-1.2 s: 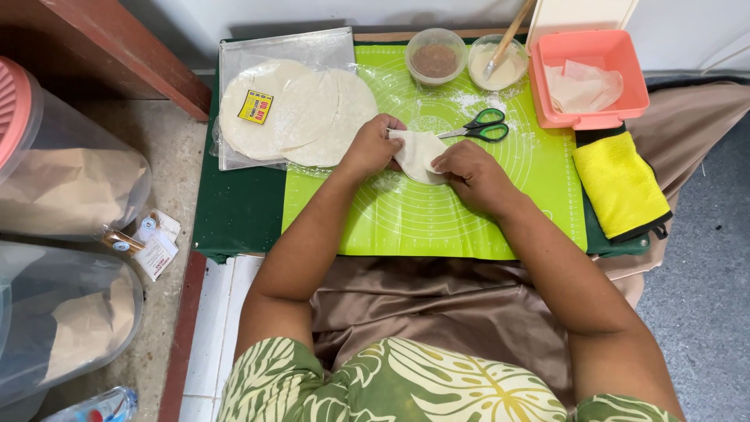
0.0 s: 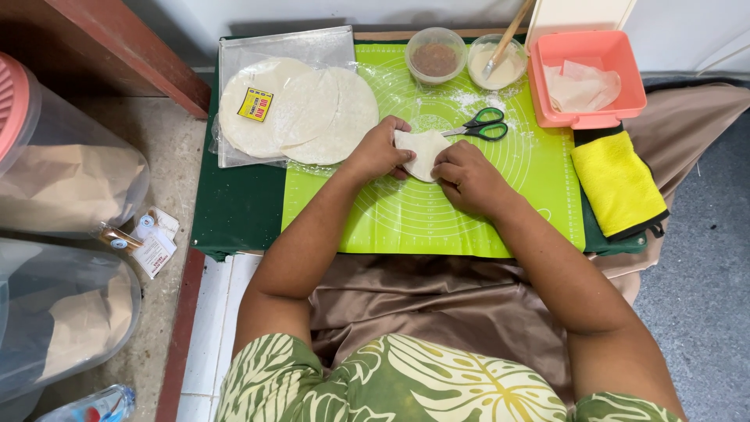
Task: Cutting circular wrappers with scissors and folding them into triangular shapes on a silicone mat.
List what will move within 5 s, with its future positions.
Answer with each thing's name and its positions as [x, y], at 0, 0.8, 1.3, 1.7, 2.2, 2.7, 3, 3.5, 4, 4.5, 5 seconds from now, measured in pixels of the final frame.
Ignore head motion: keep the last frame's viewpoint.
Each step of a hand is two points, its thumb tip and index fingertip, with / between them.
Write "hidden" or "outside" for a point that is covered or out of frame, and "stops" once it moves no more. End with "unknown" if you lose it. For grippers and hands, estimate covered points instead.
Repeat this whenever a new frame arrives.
folded white dough wrapper: [422, 152] [423, 147] [435, 154] [440, 146] [445, 139] [445, 139] [443, 133] [443, 137] [443, 148] [446, 158] [448, 160]
left hand: [413, 153]/[407, 131] [434, 170]/[415, 128] [427, 171]/[419, 126] [436, 162]/[425, 121] [440, 141]/[432, 119] [443, 152]/[440, 135] [439, 143]/[434, 124] [445, 152]/[443, 135] [448, 161]/[448, 143] [444, 173]/[447, 155] [448, 174]/[454, 158]
right hand: [435, 176]/[437, 179] [430, 171]/[432, 165] [454, 151]/[454, 136] [452, 151]/[457, 129] [458, 140]/[469, 124] [458, 139]/[467, 123] [474, 123]/[469, 122] [465, 133]/[469, 122] [459, 142]/[456, 129] [451, 162]/[457, 144] [456, 160]/[460, 153]

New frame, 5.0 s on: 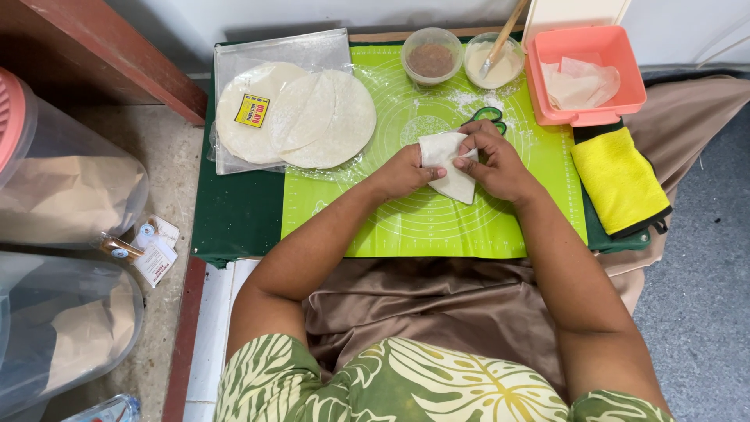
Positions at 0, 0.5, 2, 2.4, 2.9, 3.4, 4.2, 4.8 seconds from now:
folded white dough wrapper: [449, 163] [446, 151] [401, 101] [384, 90] [403, 99] [402, 99] [416, 108] [425, 116]
green and black scissors: [483, 118] [479, 123] [463, 141] [463, 141] [471, 140] [467, 147] [472, 150] [477, 153]
left hand: [449, 176]/[454, 160] [439, 154]/[442, 142] [391, 112]/[386, 98] [375, 104]/[366, 88] [394, 109]/[391, 94] [392, 109]/[389, 92] [409, 116]/[407, 100] [418, 132]/[419, 107]
right hand: [456, 162]/[461, 155] [486, 125]/[485, 123] [469, 152]/[465, 133] [481, 141]/[460, 143] [488, 141]/[461, 138] [476, 154]/[461, 146] [483, 152]/[463, 146] [490, 153]/[467, 148]

